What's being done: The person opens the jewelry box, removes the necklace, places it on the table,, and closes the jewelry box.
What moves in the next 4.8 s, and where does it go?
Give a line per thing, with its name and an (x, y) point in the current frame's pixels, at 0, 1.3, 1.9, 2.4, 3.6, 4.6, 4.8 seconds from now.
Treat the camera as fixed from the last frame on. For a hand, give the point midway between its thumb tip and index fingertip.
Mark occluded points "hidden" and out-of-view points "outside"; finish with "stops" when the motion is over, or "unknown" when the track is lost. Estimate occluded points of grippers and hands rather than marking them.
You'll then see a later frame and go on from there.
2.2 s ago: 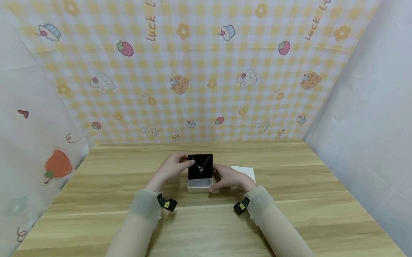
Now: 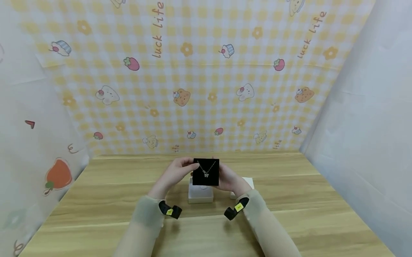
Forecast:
black square jewelry pad: (206, 172) (205, 179) (205, 179) (205, 180) stops
silver butterfly pendant necklace: (206, 172) (205, 179) (205, 179) stops
left hand: (196, 167) (197, 172) (197, 172) (196, 172) (192, 177) stops

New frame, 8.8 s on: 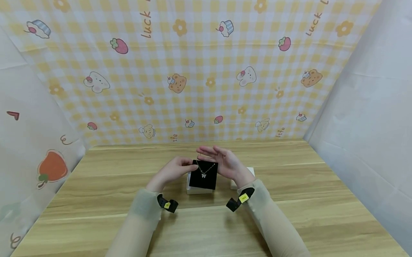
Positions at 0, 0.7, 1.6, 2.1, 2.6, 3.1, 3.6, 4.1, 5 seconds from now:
silver butterfly pendant necklace: (204, 172) (205, 172) (206, 171) (207, 169) (208, 169) (209, 168) (209, 167) (211, 166) (212, 165)
right hand: (204, 147) (205, 147) (206, 146) (206, 145) (207, 144) (208, 143) (210, 142) (212, 141) (212, 140)

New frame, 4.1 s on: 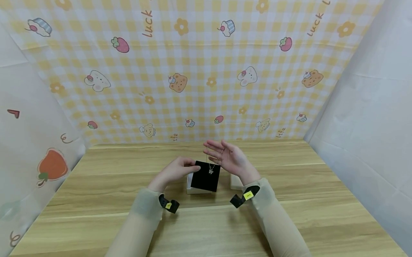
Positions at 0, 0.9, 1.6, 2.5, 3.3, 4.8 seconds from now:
silver butterfly pendant necklace: (211, 166) (212, 165) (213, 163) (214, 161) (216, 159) (220, 158)
right hand: (212, 141) (213, 139) (214, 138) (216, 136) (218, 135) (222, 138)

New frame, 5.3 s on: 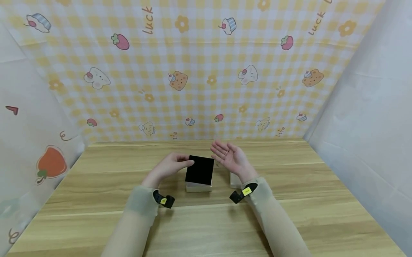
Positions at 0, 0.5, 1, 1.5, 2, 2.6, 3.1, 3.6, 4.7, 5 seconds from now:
black square jewelry pad: (200, 170) (198, 166) (197, 165) (194, 165) (185, 170) (193, 166) (191, 164) stops
left hand: (190, 162) (189, 159) (188, 159) (186, 156) (191, 156) (189, 153) (187, 150) stops
right hand: (219, 142) (222, 147) (226, 151) (221, 149) (211, 146) (213, 148) (221, 153) (229, 160) (217, 148) (215, 149)

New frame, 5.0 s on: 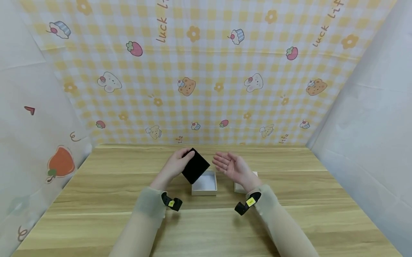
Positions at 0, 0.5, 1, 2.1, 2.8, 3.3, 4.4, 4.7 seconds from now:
right hand: (221, 154) (222, 157) (223, 156) (228, 155) (233, 152) (234, 152) (236, 149) (238, 149)

